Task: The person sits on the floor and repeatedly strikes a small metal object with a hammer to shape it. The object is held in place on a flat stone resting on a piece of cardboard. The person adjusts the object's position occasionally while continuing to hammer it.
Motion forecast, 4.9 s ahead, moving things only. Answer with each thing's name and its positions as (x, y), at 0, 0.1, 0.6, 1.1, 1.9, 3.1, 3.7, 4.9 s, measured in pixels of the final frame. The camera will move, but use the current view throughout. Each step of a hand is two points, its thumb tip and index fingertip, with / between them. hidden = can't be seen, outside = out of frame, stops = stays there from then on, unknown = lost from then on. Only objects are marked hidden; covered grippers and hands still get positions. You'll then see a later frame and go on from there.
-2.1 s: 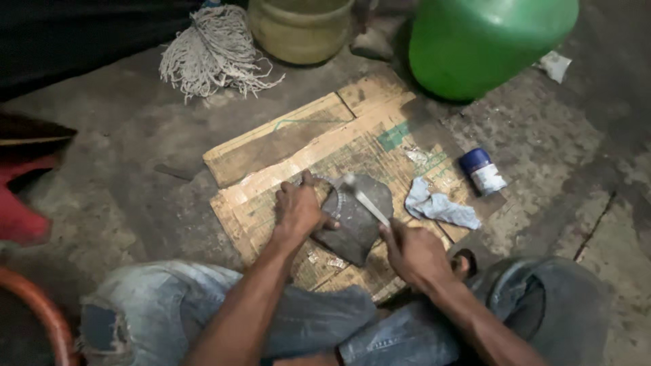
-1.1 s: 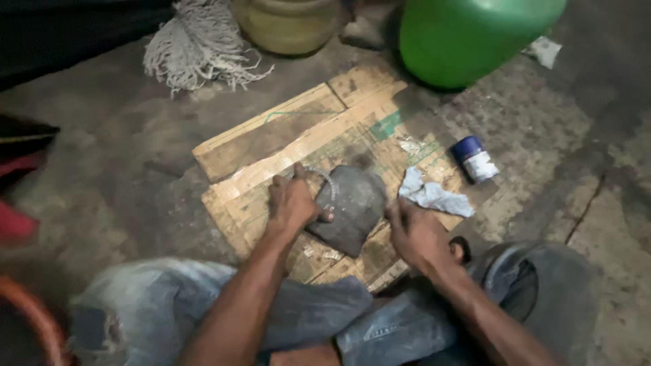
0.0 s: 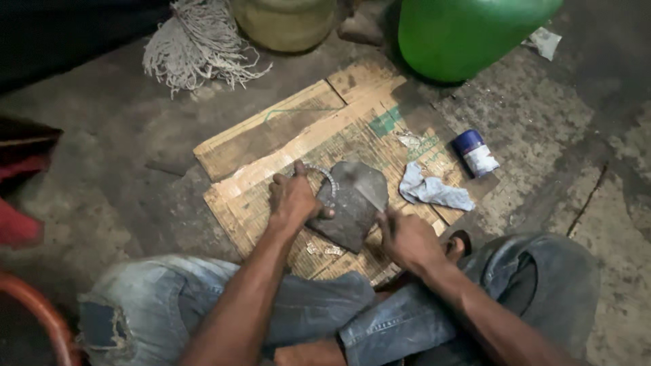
steel open-end wrench: (372, 201) (366, 206) (382, 183) (366, 203) (385, 180) (381, 180) (376, 191) (367, 204)
right hand: (381, 215)/(388, 214) (379, 227)/(387, 228) (387, 205)/(391, 208) (376, 221)/(387, 221) (390, 197)/(389, 202) (385, 202)/(390, 205) (381, 210)/(386, 206) (373, 225)/(383, 226)

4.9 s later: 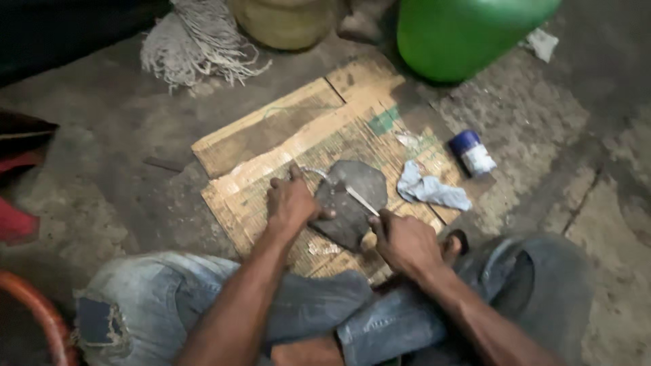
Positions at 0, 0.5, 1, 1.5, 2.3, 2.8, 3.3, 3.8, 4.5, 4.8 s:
steel open-end wrench: (364, 203) (354, 215) (372, 186) (361, 211) (373, 197) (362, 212) (364, 204) (378, 182) (375, 188) (373, 190)
left hand: (332, 213)/(286, 162) (333, 216)/(286, 167) (335, 215)/(289, 170) (332, 218)/(285, 168) (337, 214)/(280, 166) (332, 224)/(287, 166) (331, 233)/(309, 168) (330, 224)/(302, 164) stops
right hand: (370, 224)/(381, 225) (366, 232)/(374, 231) (378, 207)/(385, 209) (369, 227)/(381, 230) (378, 218)/(386, 219) (365, 232)/(378, 234) (373, 223)/(381, 224) (381, 209)/(384, 209) (380, 213)/(385, 215) (378, 217)/(382, 217)

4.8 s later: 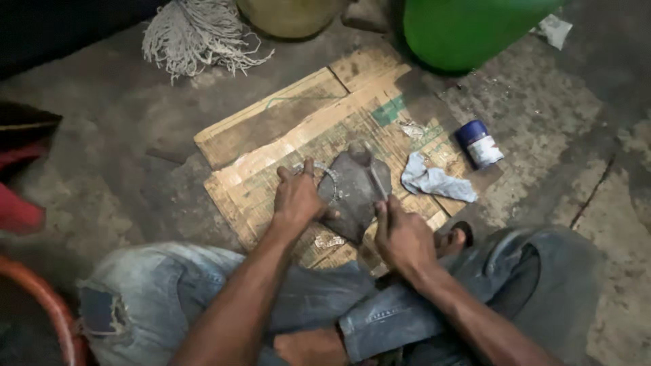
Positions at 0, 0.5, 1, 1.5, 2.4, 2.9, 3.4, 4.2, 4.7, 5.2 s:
steel open-end wrench: (377, 181) (363, 200) (362, 202) (379, 178) (371, 185) (361, 201) (374, 182) (368, 196) (368, 194) (373, 185)
right hand: (382, 209)/(386, 209) (370, 222)/(381, 223) (375, 226)/(383, 228) (381, 203)/(388, 204) (375, 206)/(383, 209) (371, 227)/(386, 227) (379, 198)/(387, 208) (371, 209)/(382, 212) (372, 210)/(385, 217) (376, 205)/(385, 210)

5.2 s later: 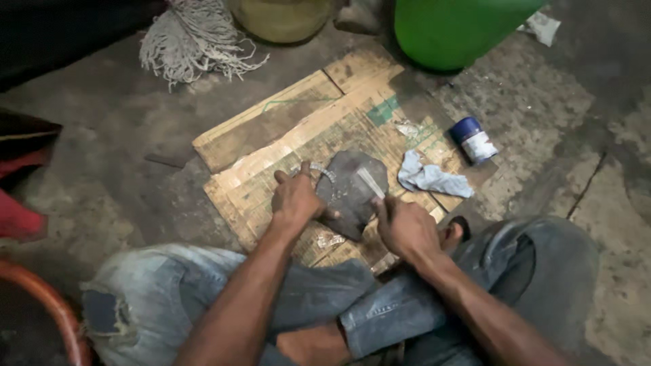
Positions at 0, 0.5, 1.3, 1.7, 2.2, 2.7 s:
steel open-end wrench: (371, 185) (359, 204) (368, 193) (358, 208) (362, 203) (368, 187)
left hand: (336, 218)/(302, 160) (338, 217)/(301, 159) (337, 219)/(298, 162) (336, 218)/(298, 161) (335, 217)/(300, 161) (308, 198)/(306, 144)
right hand: (375, 205)/(384, 210) (368, 225)/(382, 225) (374, 208)/(383, 219) (371, 223)/(382, 226) (370, 234)/(382, 230) (385, 201)/(384, 190)

